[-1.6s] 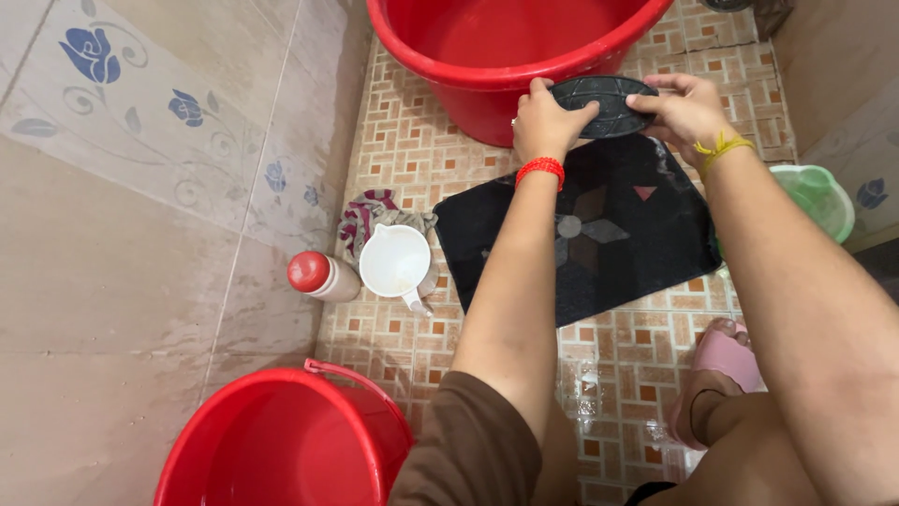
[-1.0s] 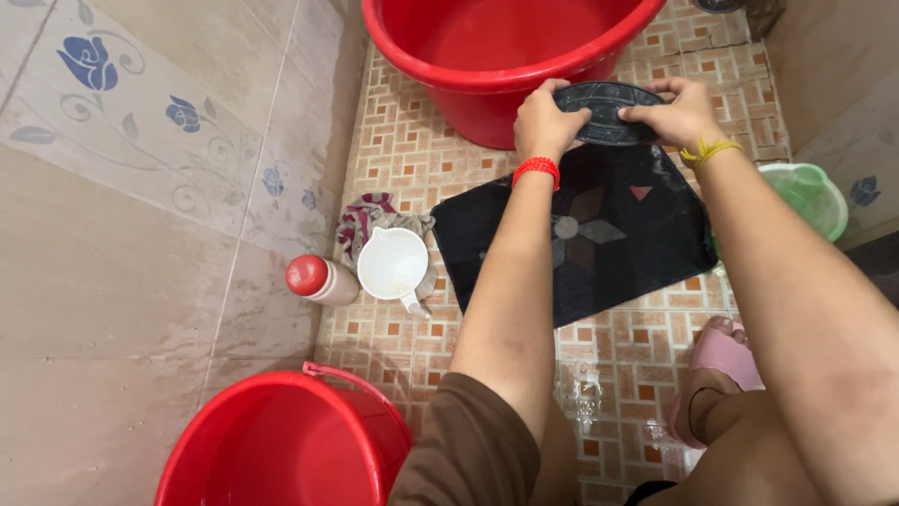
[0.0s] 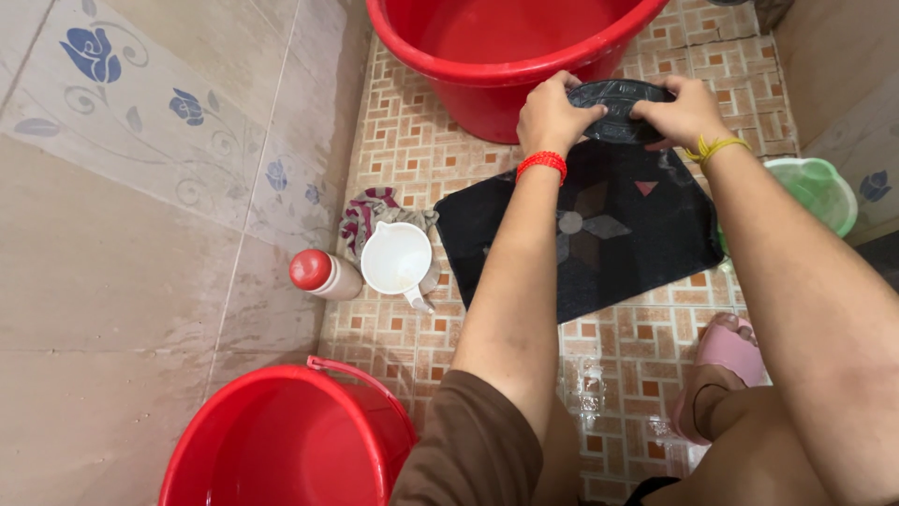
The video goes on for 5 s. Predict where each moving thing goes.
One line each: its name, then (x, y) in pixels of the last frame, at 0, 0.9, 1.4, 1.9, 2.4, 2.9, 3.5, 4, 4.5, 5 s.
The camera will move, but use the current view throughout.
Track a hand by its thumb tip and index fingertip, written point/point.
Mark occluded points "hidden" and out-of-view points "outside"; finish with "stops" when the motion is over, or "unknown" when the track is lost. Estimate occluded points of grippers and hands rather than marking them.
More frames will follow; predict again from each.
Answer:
dark oval scrub brush: (618, 110) (629, 110) (645, 121) (632, 140) (589, 170) (622, 154) (595, 214) (591, 213) (663, 185) (629, 214)
left hand: (602, 112)/(577, 88) (615, 111)/(590, 87) (625, 123)/(604, 99) (614, 138)/(590, 109) (552, 154)/(532, 148) (542, 144)/(546, 156) (590, 199)/(590, 194) (559, 184)/(601, 194) (645, 154)/(665, 161) (605, 188)/(619, 204)
right hand: (634, 112)/(642, 94) (641, 120)/(660, 95) (655, 118)/(678, 105) (644, 119)/(654, 122) (609, 146)/(611, 147) (653, 129)/(645, 140) (650, 170)/(640, 164) (800, 199)/(779, 181) (784, 161)/(773, 157) (750, 140)/(715, 144)

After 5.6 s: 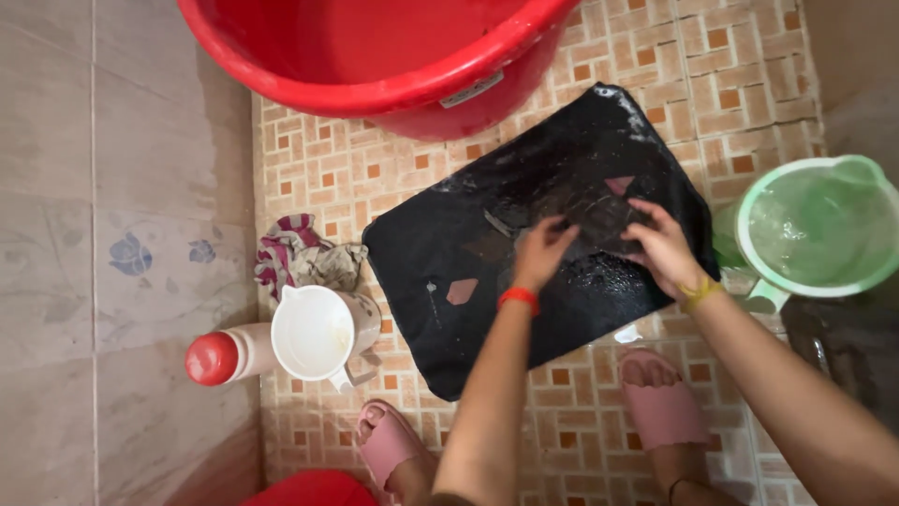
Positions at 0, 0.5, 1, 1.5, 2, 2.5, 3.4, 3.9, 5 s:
dark oval scrub brush: (601, 225) (601, 228) (603, 185) (621, 224) (626, 225) (466, 297) (512, 191) (436, 308) (524, 295)
black mat with flower pattern: (531, 243) (538, 233) (550, 212) (559, 236) stops
left hand: (576, 230)/(560, 217) (450, 270)/(420, 251) (466, 299)/(449, 288) (481, 336)/(466, 324) (475, 354)/(439, 322) (468, 359)/(408, 313) (458, 352)/(392, 310) (453, 346)/(393, 308) (470, 367)/(425, 298)
right hand: (624, 234)/(631, 204) (599, 261)/(605, 216) (608, 219)/(623, 176) (627, 256)/(627, 194) (623, 249)/(636, 193) (466, 319)/(449, 273) (502, 208)/(526, 177) (451, 325)/(419, 289) (540, 320)/(498, 282)

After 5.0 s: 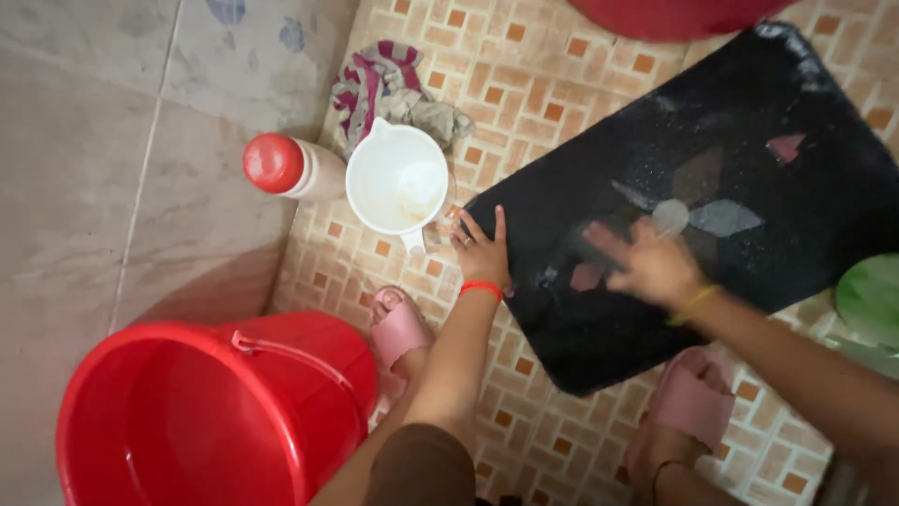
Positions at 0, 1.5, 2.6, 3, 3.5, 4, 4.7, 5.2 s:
dark oval scrub brush: (612, 253) (759, 216) (759, 216) (765, 208) (760, 190) (834, 201) (785, 203) (786, 280)
black mat with flower pattern: (673, 218) (673, 218) (673, 218) (673, 218) (673, 218) (668, 224) (638, 241) (617, 265)
left hand: (508, 298)/(495, 207) (587, 250)/(609, 224) (580, 252)/(601, 220) (571, 241)/(590, 207) (556, 264)/(589, 212) (580, 188)/(556, 152) (574, 214)/(537, 188) (561, 261)/(537, 224)
right hand: (611, 286)/(587, 226) (627, 252)/(625, 237) (617, 231)/(616, 231) (688, 229)/(714, 183) (723, 213)/(789, 186) (797, 196)/(898, 189) (754, 231)/(824, 206) (749, 268)/(777, 244)

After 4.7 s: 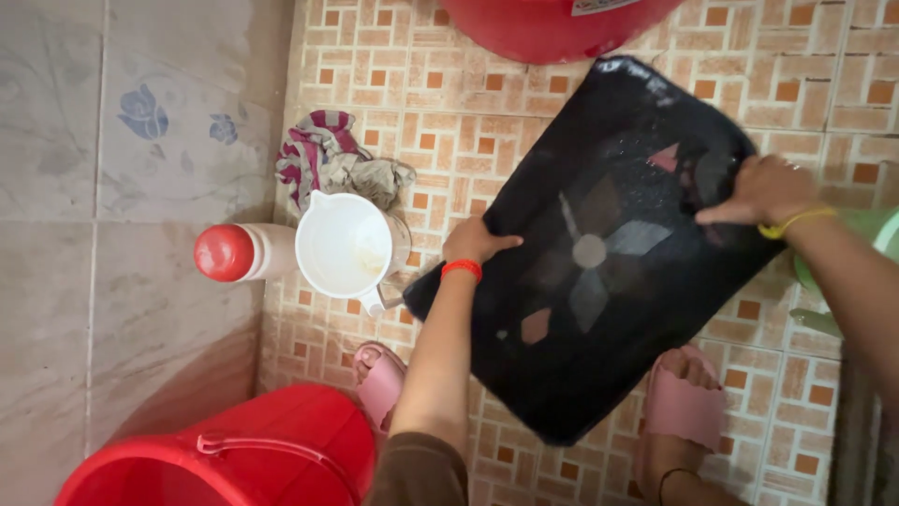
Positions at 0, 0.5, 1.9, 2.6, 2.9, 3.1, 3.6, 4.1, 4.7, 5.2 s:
dark oval scrub brush: (719, 187) (739, 259) (645, 117) (584, 177) (689, 78) (599, 203) (591, 255) (637, 256) (701, 189) (678, 197)
black mat with flower pattern: (590, 253) (576, 280) (567, 282) stops
left hand: (522, 242)/(484, 223) (522, 288)/(492, 256) (519, 318)/(458, 241) (526, 270)/(548, 224) (525, 264)/(545, 224) (521, 267)/(541, 224) (517, 272)/(539, 230) (512, 274)/(538, 227) (519, 266)/(540, 224) (513, 274)/(541, 227)
right hand: (697, 220)/(755, 182) (701, 256)/(724, 225) (597, 161)/(624, 127) (568, 212)/(562, 155) (646, 118)/(674, 61) (592, 229)/(587, 163) (601, 277)/(583, 221) (636, 295)/(611, 241) (667, 224)/(684, 162) (653, 230)/(666, 167)

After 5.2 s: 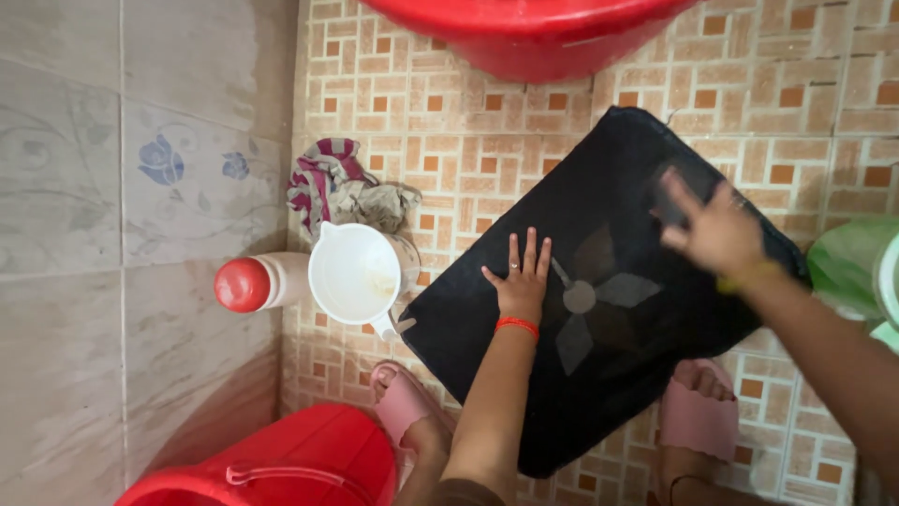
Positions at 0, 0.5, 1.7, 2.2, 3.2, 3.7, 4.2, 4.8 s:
dark oval scrub brush: (684, 204) (717, 201) (722, 210) (717, 203) (561, 250) (632, 228) (640, 299) (722, 235)
left hand: (523, 288)/(548, 241) (522, 289)/(545, 243) (522, 297)/(549, 244) (522, 299)/(547, 243) (511, 300)/(506, 241) (513, 308)/(504, 247) (508, 295)/(501, 240) (528, 304)/(581, 260)
right hand: (661, 237)/(669, 174) (687, 237)/(715, 180) (639, 289)/(620, 271) (681, 220)/(729, 181) (563, 279)/(549, 226) (631, 264)/(623, 211) (643, 331)/(628, 278) (689, 264)/(720, 214)

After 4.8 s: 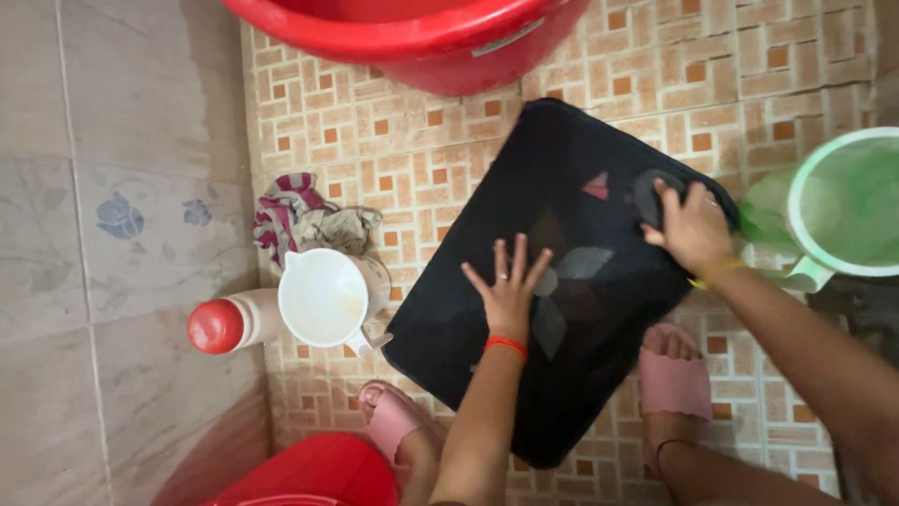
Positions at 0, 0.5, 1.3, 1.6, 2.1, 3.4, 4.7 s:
dark oval scrub brush: (663, 202) (596, 260) (662, 139) (668, 223) (648, 254) (783, 345) (783, 345)
green plastic jug: (837, 207) (837, 207) (837, 207) (837, 207) (837, 207) (759, 209) (687, 225)
left hand: (498, 295)/(539, 245) (544, 307)/(581, 269) (537, 301)/(552, 248) (536, 298)/(545, 249) (534, 305)/(543, 253) (603, 257)/(598, 250) (569, 254)/(549, 240)
right hand: (640, 234)/(660, 183) (600, 278)/(588, 228) (632, 165)/(667, 117) (650, 254)/(668, 206) (634, 287)/(660, 246) (851, 255)/(846, 263) (743, 259)/(759, 264)

